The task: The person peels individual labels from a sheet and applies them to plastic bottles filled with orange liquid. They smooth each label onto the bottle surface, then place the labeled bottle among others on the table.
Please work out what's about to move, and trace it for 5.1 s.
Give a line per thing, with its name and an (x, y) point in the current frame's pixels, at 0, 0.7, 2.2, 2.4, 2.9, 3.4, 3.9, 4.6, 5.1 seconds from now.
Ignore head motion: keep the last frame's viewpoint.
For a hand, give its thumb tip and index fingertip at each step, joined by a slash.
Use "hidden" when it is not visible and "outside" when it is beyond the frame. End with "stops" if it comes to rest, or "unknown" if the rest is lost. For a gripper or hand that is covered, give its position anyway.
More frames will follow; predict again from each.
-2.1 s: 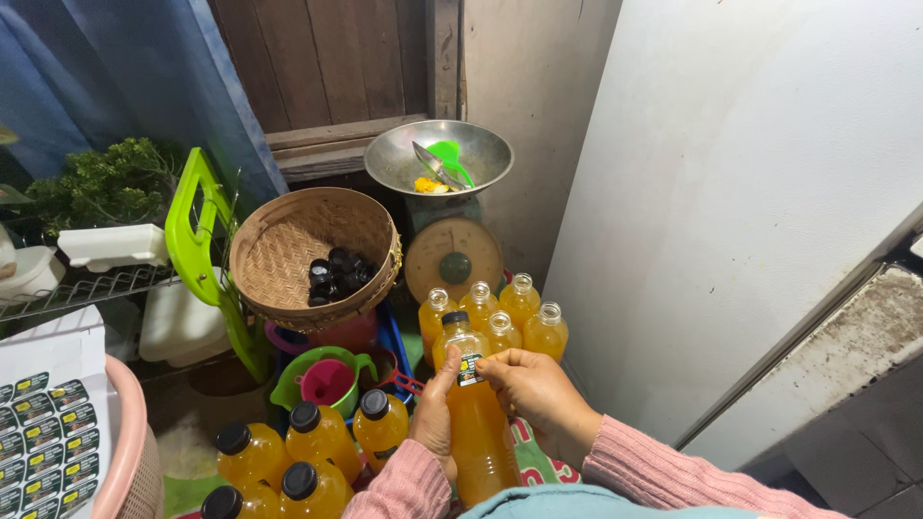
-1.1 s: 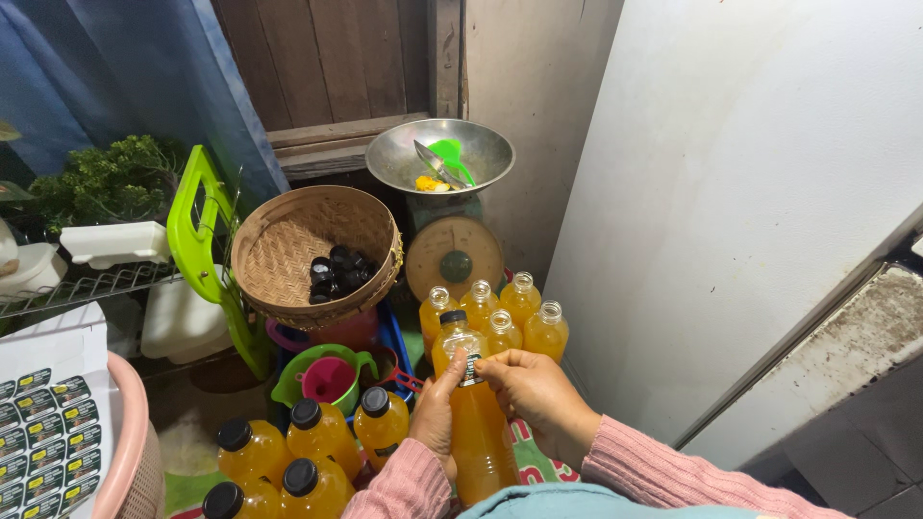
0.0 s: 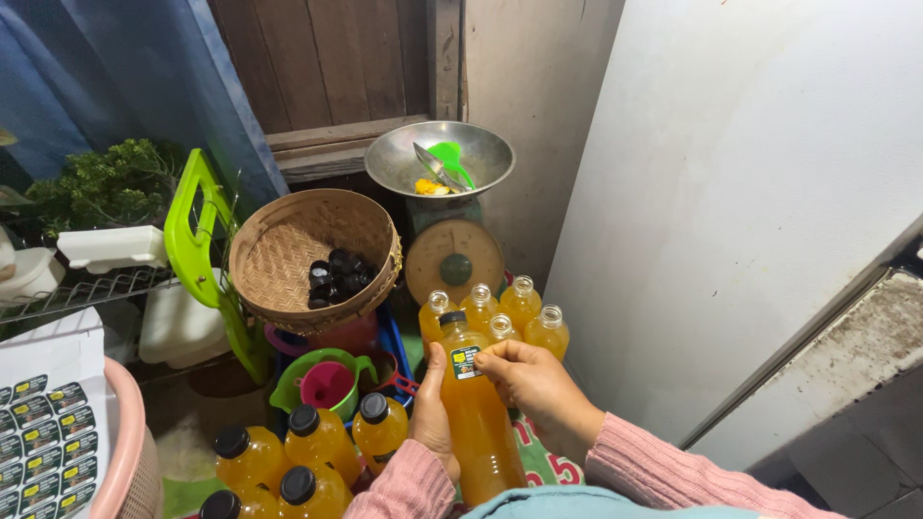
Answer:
left hand: (429, 343)/(478, 360) (436, 342)/(484, 363) (454, 350)/(470, 366) (452, 352)/(466, 366) (440, 352)/(454, 363) (435, 343)/(483, 361) (443, 348)/(486, 356) (447, 350)/(495, 370) (457, 350)/(490, 359)
right hand: (480, 359)/(481, 368) (482, 360)/(482, 370) (484, 363)/(486, 375) (484, 363)/(487, 374) (496, 363)/(487, 373) (474, 344)/(477, 354) (468, 350)/(462, 361) (486, 352)/(468, 361) (481, 370)/(471, 358)

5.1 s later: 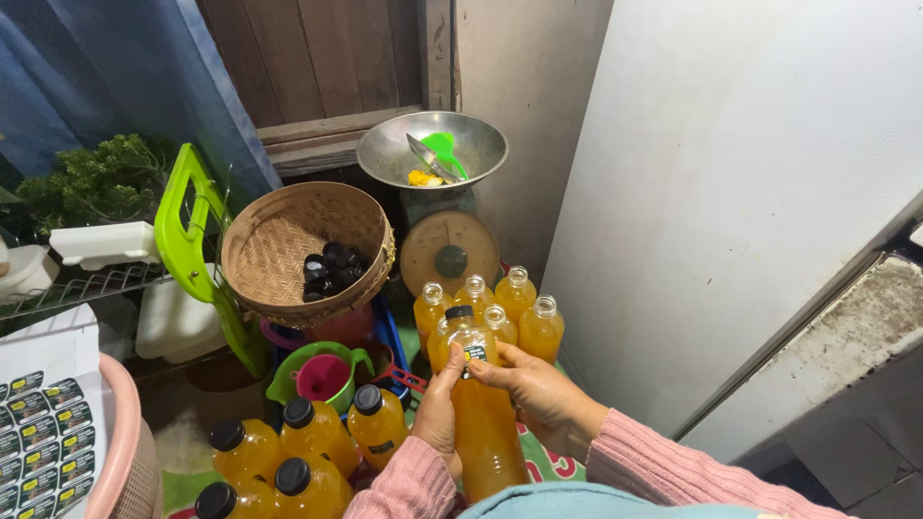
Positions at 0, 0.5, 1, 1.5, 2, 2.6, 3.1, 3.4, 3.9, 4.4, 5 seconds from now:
black-capped bottle of orange liquid: (483, 412) (484, 413) (483, 416) (485, 416) (425, 445) (390, 474) (383, 490) stops
small black and yellow label: (475, 359) (473, 363) (472, 365) (498, 405) (438, 455) (398, 483) (389, 500) (381, 505) stops
left hand: (451, 343)/(485, 351) (466, 351)/(477, 347) (473, 363)/(478, 357) (516, 421)/(482, 373) (438, 457)/(420, 389) (318, 466)/(334, 447) (326, 467)/(336, 456) (320, 469)/(337, 456) (326, 467)/(339, 455) (323, 466)/(340, 451) (332, 467)/(339, 460)
right hand: (475, 362)/(466, 351) (483, 345)/(470, 354) (492, 338)/(475, 358) (463, 354)/(475, 324) (412, 410)/(422, 381) (383, 442)/(397, 410) (379, 459)/(395, 423) (373, 465)/(390, 426) (372, 465)/(382, 427) (377, 463)/(382, 421) (377, 473)/(385, 428)

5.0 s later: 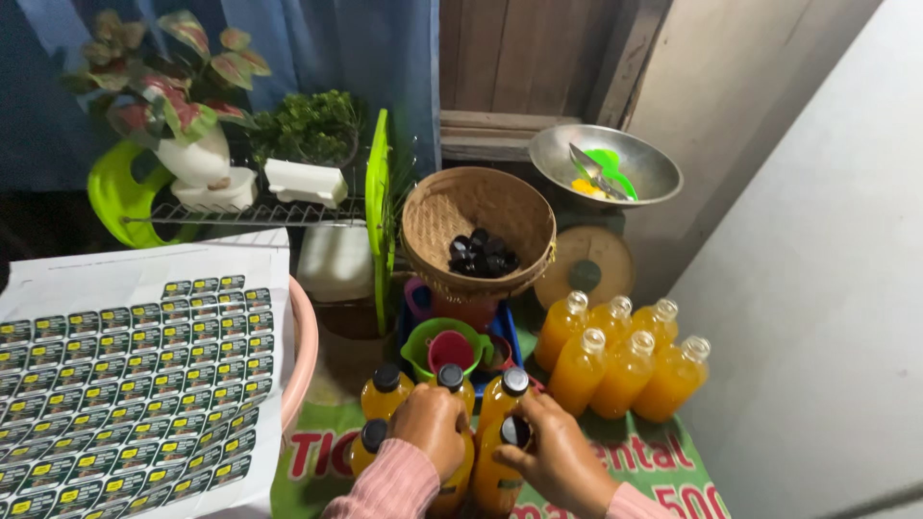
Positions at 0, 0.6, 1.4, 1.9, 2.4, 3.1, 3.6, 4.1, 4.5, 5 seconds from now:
black-capped bottle of orange liquid: (500, 471) (497, 443) (507, 447) stops
small black and yellow label: (508, 484) hidden hidden hidden hidden hidden (473, 478) stops
white sheet of labels: (133, 389) (133, 389) (133, 389) (133, 389) (133, 389) (133, 389) (141, 393) (146, 390) stops
left hand: (456, 436)/(461, 432) (435, 432)/(443, 423) (447, 432)/(450, 425) (431, 390)/(439, 373) (236, 351)/(236, 340) (157, 285)/(163, 289) (193, 318)/(186, 290) (208, 316)/(199, 287) (220, 283)/(202, 257) (227, 288)/(199, 257)
right hand: (497, 455)/(510, 414) (512, 451)/(495, 415) (555, 357)/(546, 357) (507, 379)/(502, 372) (410, 362)/(403, 357) outside/(170, 444) outside/(197, 500) (243, 493)/(189, 461) outside/(207, 452) (217, 508)/(202, 461)

